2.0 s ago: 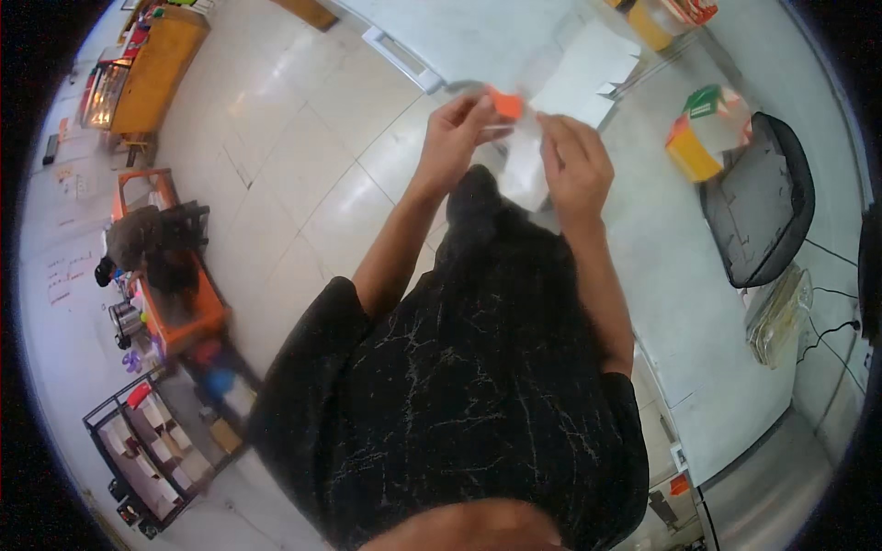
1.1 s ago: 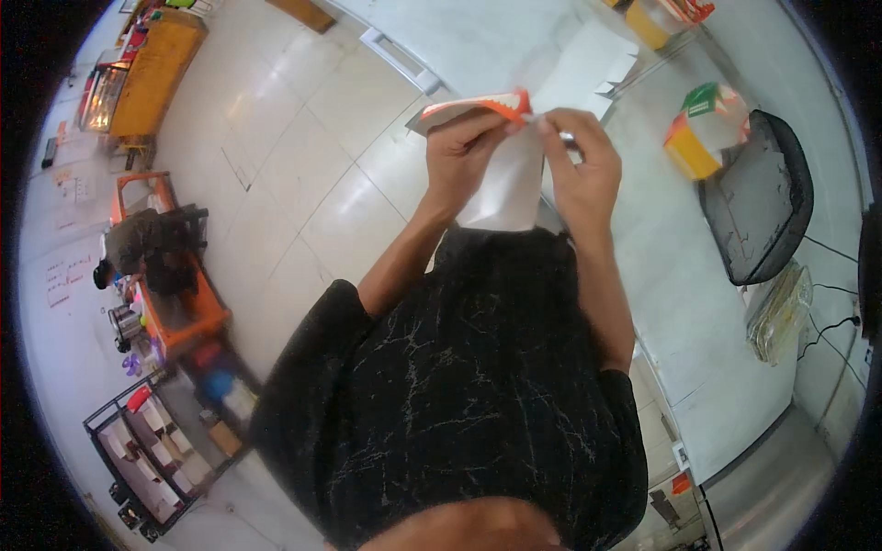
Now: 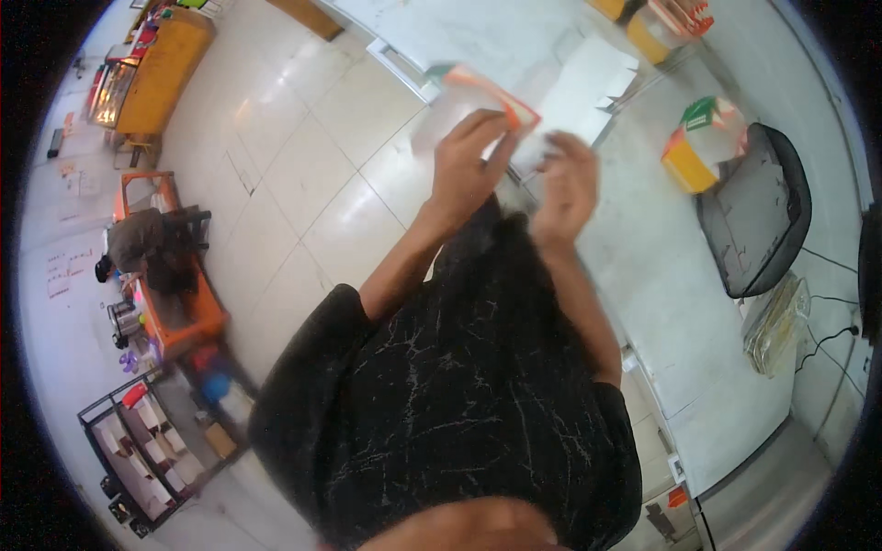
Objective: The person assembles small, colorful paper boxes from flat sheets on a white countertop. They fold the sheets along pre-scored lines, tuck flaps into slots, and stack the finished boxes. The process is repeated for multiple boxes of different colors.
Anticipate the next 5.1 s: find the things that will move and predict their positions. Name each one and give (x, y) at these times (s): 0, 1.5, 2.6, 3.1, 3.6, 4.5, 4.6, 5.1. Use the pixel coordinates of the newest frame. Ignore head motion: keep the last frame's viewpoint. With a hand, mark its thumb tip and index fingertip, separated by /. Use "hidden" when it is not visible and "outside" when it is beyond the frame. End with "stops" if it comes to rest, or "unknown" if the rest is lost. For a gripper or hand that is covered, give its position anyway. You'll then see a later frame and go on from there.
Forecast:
orange, yellow and green paper box: (475, 110) (525, 86) (505, 88) (482, 89) (562, 115) (527, 138) (524, 140) (523, 152)
left hand: (508, 136)/(517, 122) (530, 155)/(530, 146) (529, 164)/(533, 152) (527, 152)/(530, 142) (507, 167)/(504, 159) (528, 157)/(527, 149) (530, 158)/(529, 151) (532, 158)/(538, 147)
right hand: (548, 167)/(540, 162) (565, 159)/(571, 152) (554, 159)/(560, 151) (541, 154)/(546, 144) (598, 130)/(601, 128) (561, 150)/(563, 153) (555, 152)/(555, 152) (549, 152)/(551, 154)

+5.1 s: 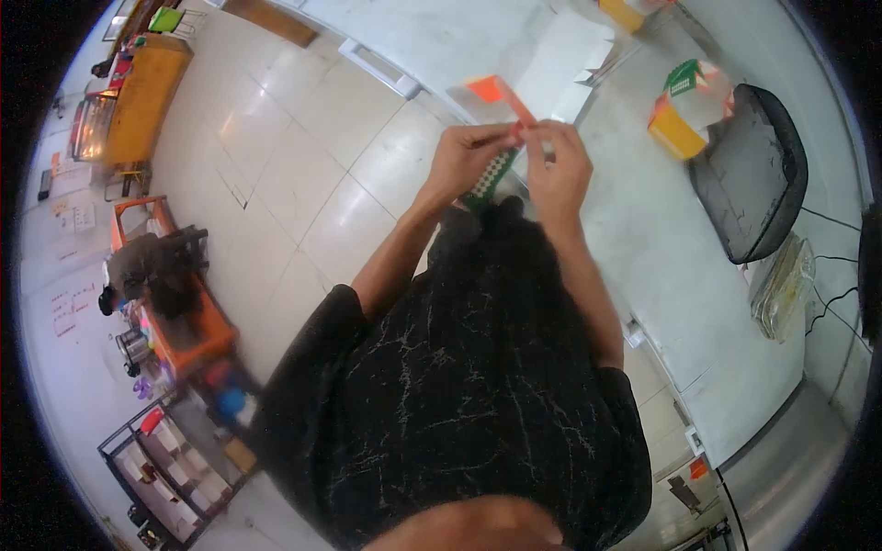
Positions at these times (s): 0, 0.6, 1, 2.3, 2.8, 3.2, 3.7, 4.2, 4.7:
orange, yellow and green paper box: (502, 135) (493, 148) (490, 136) (497, 123) (499, 133) (495, 133) (483, 128) (551, 134) (530, 169)
left hand: (512, 141)/(517, 128) (504, 145)/(512, 138) (505, 151)/(502, 147) (487, 126)/(486, 108) (495, 128)/(498, 109) (496, 127)/(495, 110) (497, 120)/(495, 103) (506, 160)/(515, 170) (482, 193)/(482, 198)
right hand: (527, 132)/(530, 134) (518, 149)/(520, 139) (508, 134)/(523, 105) (529, 122)/(531, 108) (528, 123)/(528, 110) (518, 125)/(518, 112) (521, 124)/(521, 112) (638, 149)/(609, 124) (576, 122)/(572, 113)

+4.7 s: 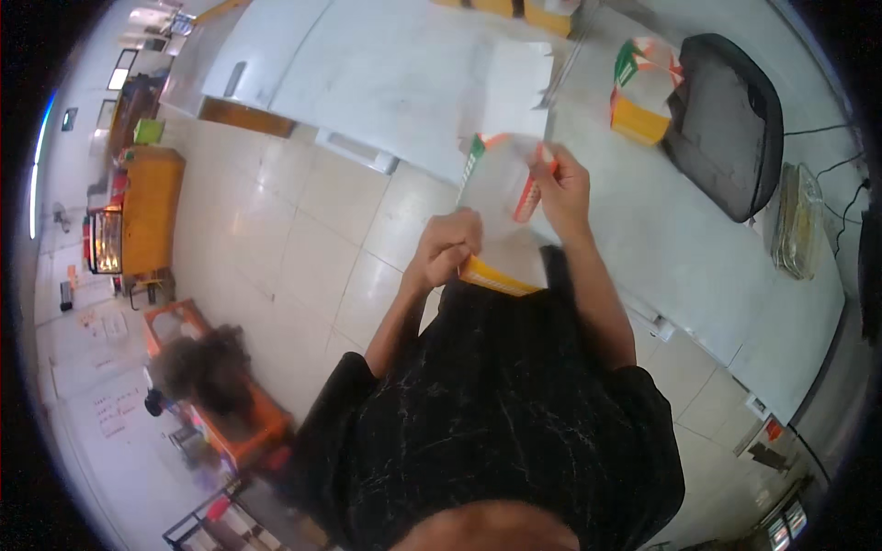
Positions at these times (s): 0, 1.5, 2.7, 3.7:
orange, yellow and green paper box: (506, 214) (558, 139) (665, 77) (646, 99)
left hand: (467, 250)/(470, 254) (527, 129)/(532, 143) (630, 117)/(623, 83) (617, 97)/(604, 83)
right hand: (534, 153)/(530, 145) (587, 145)/(572, 151) (690, 77)/(684, 79) (667, 94)/(669, 96)

